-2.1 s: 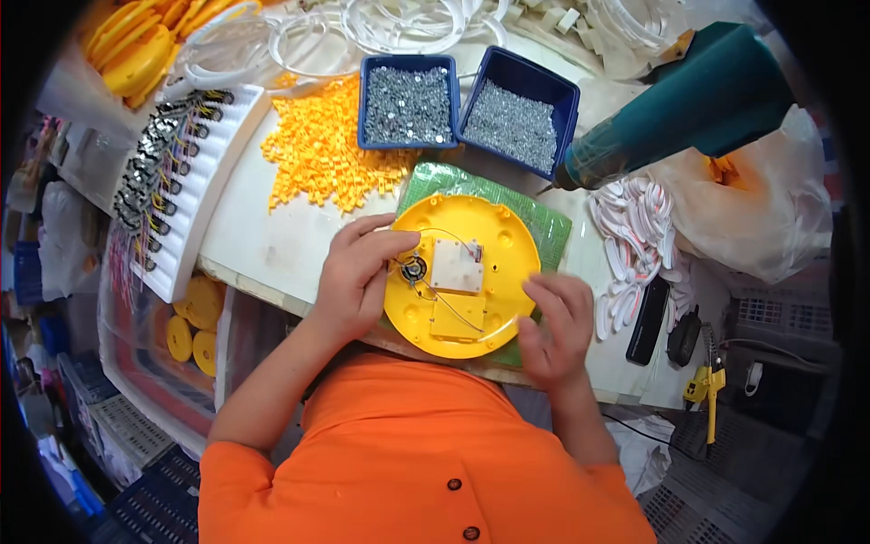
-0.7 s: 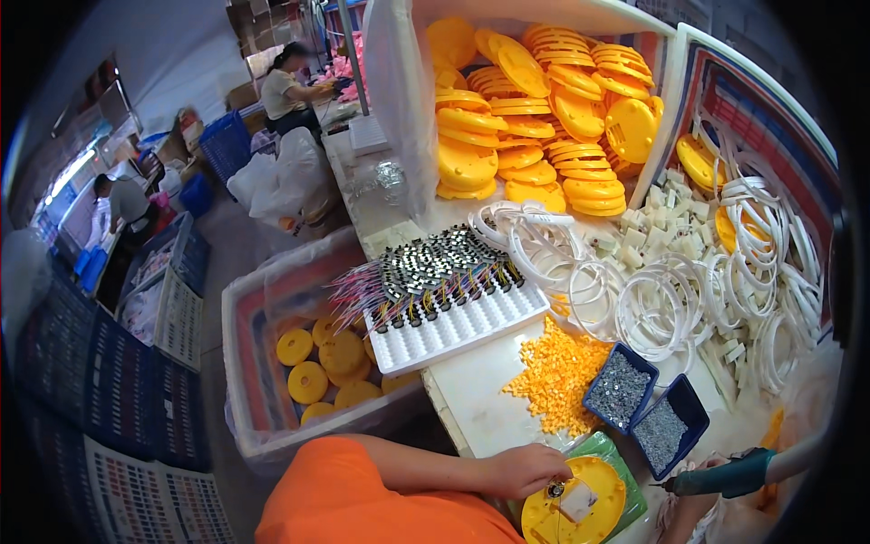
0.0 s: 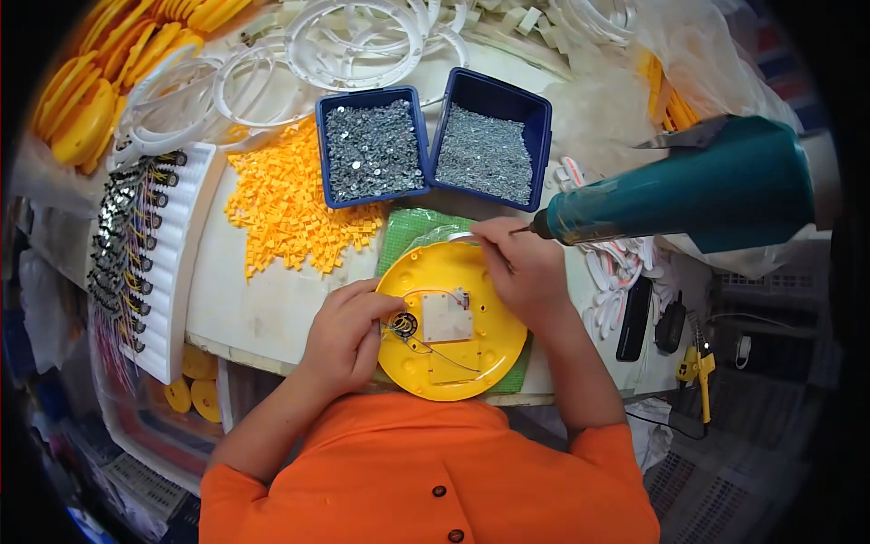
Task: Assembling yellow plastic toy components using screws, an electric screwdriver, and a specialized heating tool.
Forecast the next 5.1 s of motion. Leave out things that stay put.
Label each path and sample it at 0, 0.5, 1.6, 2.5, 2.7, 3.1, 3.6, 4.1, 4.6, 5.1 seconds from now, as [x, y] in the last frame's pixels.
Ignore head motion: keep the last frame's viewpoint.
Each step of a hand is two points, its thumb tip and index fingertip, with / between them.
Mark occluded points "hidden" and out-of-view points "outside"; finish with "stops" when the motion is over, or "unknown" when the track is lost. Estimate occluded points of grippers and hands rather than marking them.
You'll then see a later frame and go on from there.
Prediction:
yellow round cover with center hole: hidden hidden hidden [667, 146] [680, 151] [748, 253] [411, 336] [248, 328] [287, 279] [295, 283]
left hand: [368, 321]/[397, 304] [367, 324]/[395, 306] [329, 309]/[326, 268] [296, 367]/[285, 340] [274, 404]/[254, 380] [301, 383]/[276, 379] [176, 279]/[328, 220] [209, 382]/[199, 308] [236, 309]/[259, 267] [227, 300]/[262, 264]
right hand: [487, 244]/[482, 228] [492, 261]/[488, 239] [647, 146]/[650, 136] [705, 125]/[700, 120] [748, 195]/[736, 166] [779, 326]/[781, 306] [515, 461]/[507, 467] [335, 337]/[318, 268] [313, 160]/[311, 136] [307, 35]/[308, 36]

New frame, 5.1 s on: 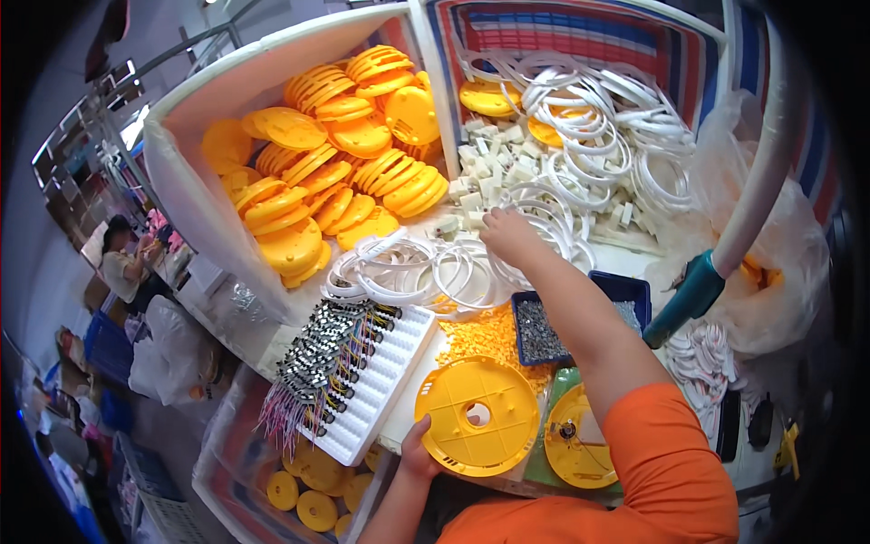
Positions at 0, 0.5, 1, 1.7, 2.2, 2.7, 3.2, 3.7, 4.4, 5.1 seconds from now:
yellow round cover with center hole: [477, 415] [476, 408] [519, 423] [518, 411] [502, 429] [548, 446] [614, 435] [712, 435] [666, 435] [667, 437]
white plastic ring: [534, 228] [409, 201] [528, 421] [518, 414] [498, 441] [548, 448] [614, 439] [703, 441] hidden hidden
left hand: [421, 416]/[452, 399] [408, 406]/[442, 385] [427, 414]/[476, 389] [451, 427]/[450, 380] [439, 418]/[451, 391] [480, 422]/[486, 411] [551, 411]/[556, 399] [577, 400]/[586, 377] [581, 434]/[607, 408] [574, 433]/[610, 399]
right hand: [492, 238]/[491, 238] [500, 177]/[497, 169] [576, 377]/[571, 358] [593, 443]/[585, 420] [558, 494]/[557, 468] [606, 437]/[593, 419] [665, 416]/[629, 412] [702, 455]/[688, 419] [674, 448]/[685, 428] [676, 448]/[687, 425]

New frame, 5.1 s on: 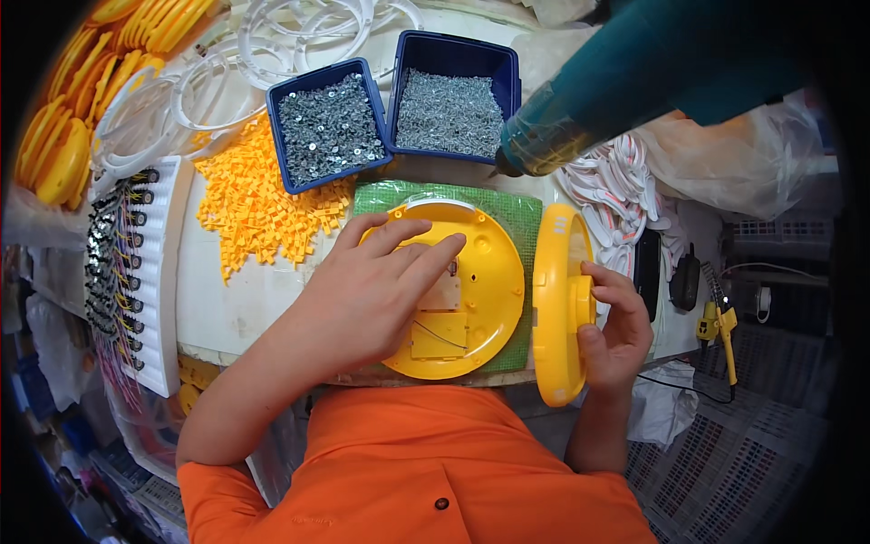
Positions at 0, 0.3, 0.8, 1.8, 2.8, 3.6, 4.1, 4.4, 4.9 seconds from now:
yellow round toy base with speaker and wiring: [440, 290] [440, 290] [440, 290] [440, 290] [440, 290] [440, 290] [440, 290] [406, 294] hidden
yellow round cover with center hole: [563, 305] [561, 299] [562, 293] [562, 290] [562, 290] [561, 292] [532, 282] [493, 282] [441, 292]
left hand: [404, 297]/[454, 242] [396, 301]/[453, 254] [385, 298]/[443, 246] [399, 302]/[456, 238] [397, 292]/[452, 250] [418, 383]/[419, 324] [340, 299]/[335, 254] [358, 286]/[358, 251] [357, 282]/[370, 250]
right hand: [578, 328]/[594, 290] [574, 319]/[593, 286] [573, 316]/[592, 283] [573, 311]/[593, 283] [575, 312]/[595, 282] [574, 311]/[595, 280] [541, 307]/[562, 267] [509, 307]/[522, 263] [456, 320]/[453, 279]

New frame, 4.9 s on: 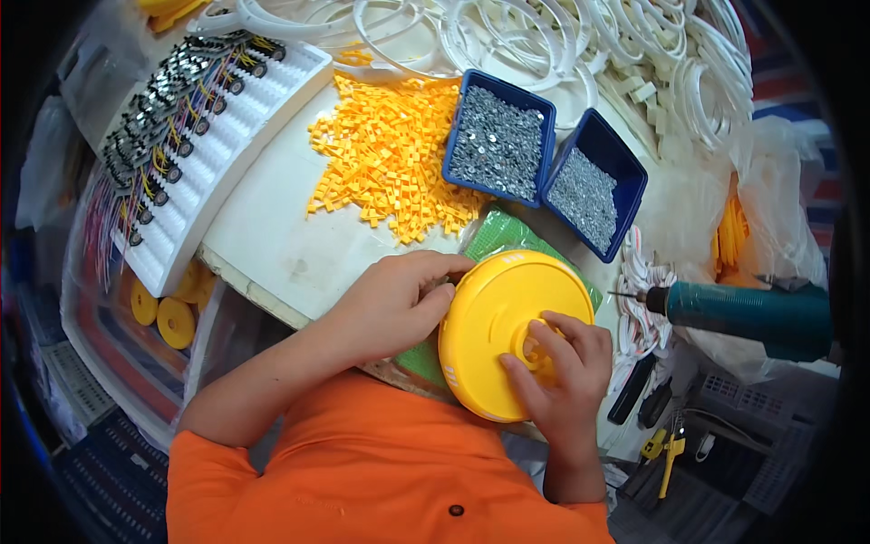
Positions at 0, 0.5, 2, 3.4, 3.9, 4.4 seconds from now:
yellow round toy base with speaker and wiring: hidden hidden [494, 324] [514, 316] [522, 316] [525, 324]
left hand: [445, 289]/[464, 266] [464, 298]/[472, 273] [438, 365]/[467, 357] unknown
right hand: [514, 362]/[537, 330] [513, 353]/[529, 326] [505, 400]/[519, 381] [530, 327]/[536, 314] [563, 301]/[569, 280] [548, 294]/[551, 274]

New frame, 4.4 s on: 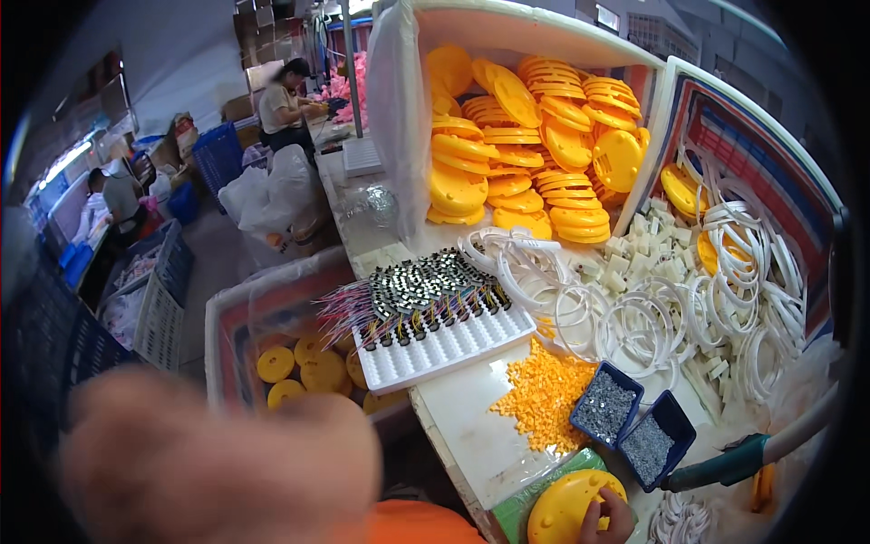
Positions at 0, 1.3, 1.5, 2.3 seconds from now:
right hand: [600, 498]/[606, 486] [643, 453]/[651, 449] [649, 452]/[654, 447] [670, 472]/[676, 473]

